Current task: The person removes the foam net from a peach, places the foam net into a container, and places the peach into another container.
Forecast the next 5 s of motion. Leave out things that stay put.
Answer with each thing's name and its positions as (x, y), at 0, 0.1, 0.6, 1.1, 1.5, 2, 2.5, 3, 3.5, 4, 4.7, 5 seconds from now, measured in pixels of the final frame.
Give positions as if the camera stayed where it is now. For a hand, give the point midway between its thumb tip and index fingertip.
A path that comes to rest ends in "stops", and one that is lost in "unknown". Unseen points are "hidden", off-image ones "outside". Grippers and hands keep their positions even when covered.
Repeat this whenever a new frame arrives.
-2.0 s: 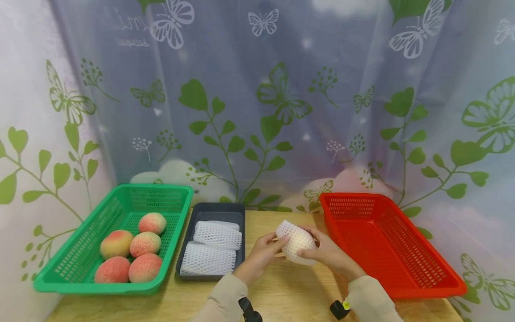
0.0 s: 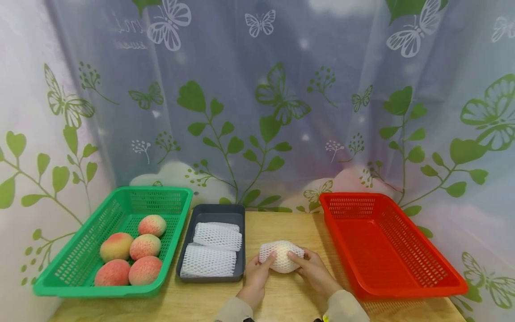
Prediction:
left hand: (270, 247) (269, 246) (271, 246) (266, 242) (264, 236) (259, 224) (245, 223) (238, 227) (255, 230) (273, 239) (275, 245) (275, 245)
right hand: (287, 245) (287, 245) (289, 243) (292, 242) (293, 238) (302, 228) (315, 228) (319, 230) (306, 234) (290, 241) (283, 245) (283, 245)

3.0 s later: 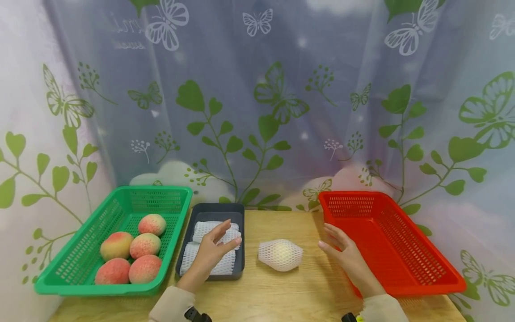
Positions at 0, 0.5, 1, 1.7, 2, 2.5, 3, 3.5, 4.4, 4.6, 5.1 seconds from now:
pale yellow-pink peach: (281, 255) (281, 255) (281, 255) (281, 254) (280, 254) (281, 249) (282, 246) (281, 243) (282, 245) (282, 245) (274, 243)
white foam net sleeve: (280, 255) (280, 255) (280, 255) (279, 253) (279, 254) (279, 249) (280, 245) stops
left hand: (237, 226) (254, 229) (272, 238) (274, 243) (274, 244) (274, 240) (264, 226) (258, 229) (265, 233) stops
right hand: (318, 229) (304, 232) (289, 239) (282, 243) (282, 244) (281, 240) (282, 237) (284, 233) (285, 236) (286, 236) (282, 239)

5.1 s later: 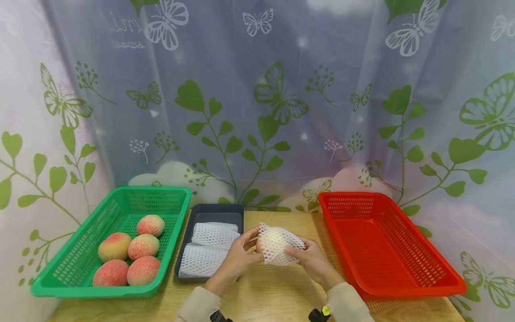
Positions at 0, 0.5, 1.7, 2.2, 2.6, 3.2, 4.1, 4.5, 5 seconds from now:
pale yellow-pink peach: (274, 244) (264, 244) (200, 209) (146, 204) (129, 210) (127, 217) stops
white foam net sleeve: (280, 245) (275, 244) (261, 214) (246, 204) (230, 204) (224, 205) (220, 215) (219, 218) (218, 219)
left hand: (263, 235) (258, 236) (202, 200) (151, 193) (132, 200) (131, 206) (134, 210) stops
right hand: (282, 240) (279, 237) (269, 210) (256, 202) (242, 206) (237, 212) (234, 219) (231, 224) (231, 226)

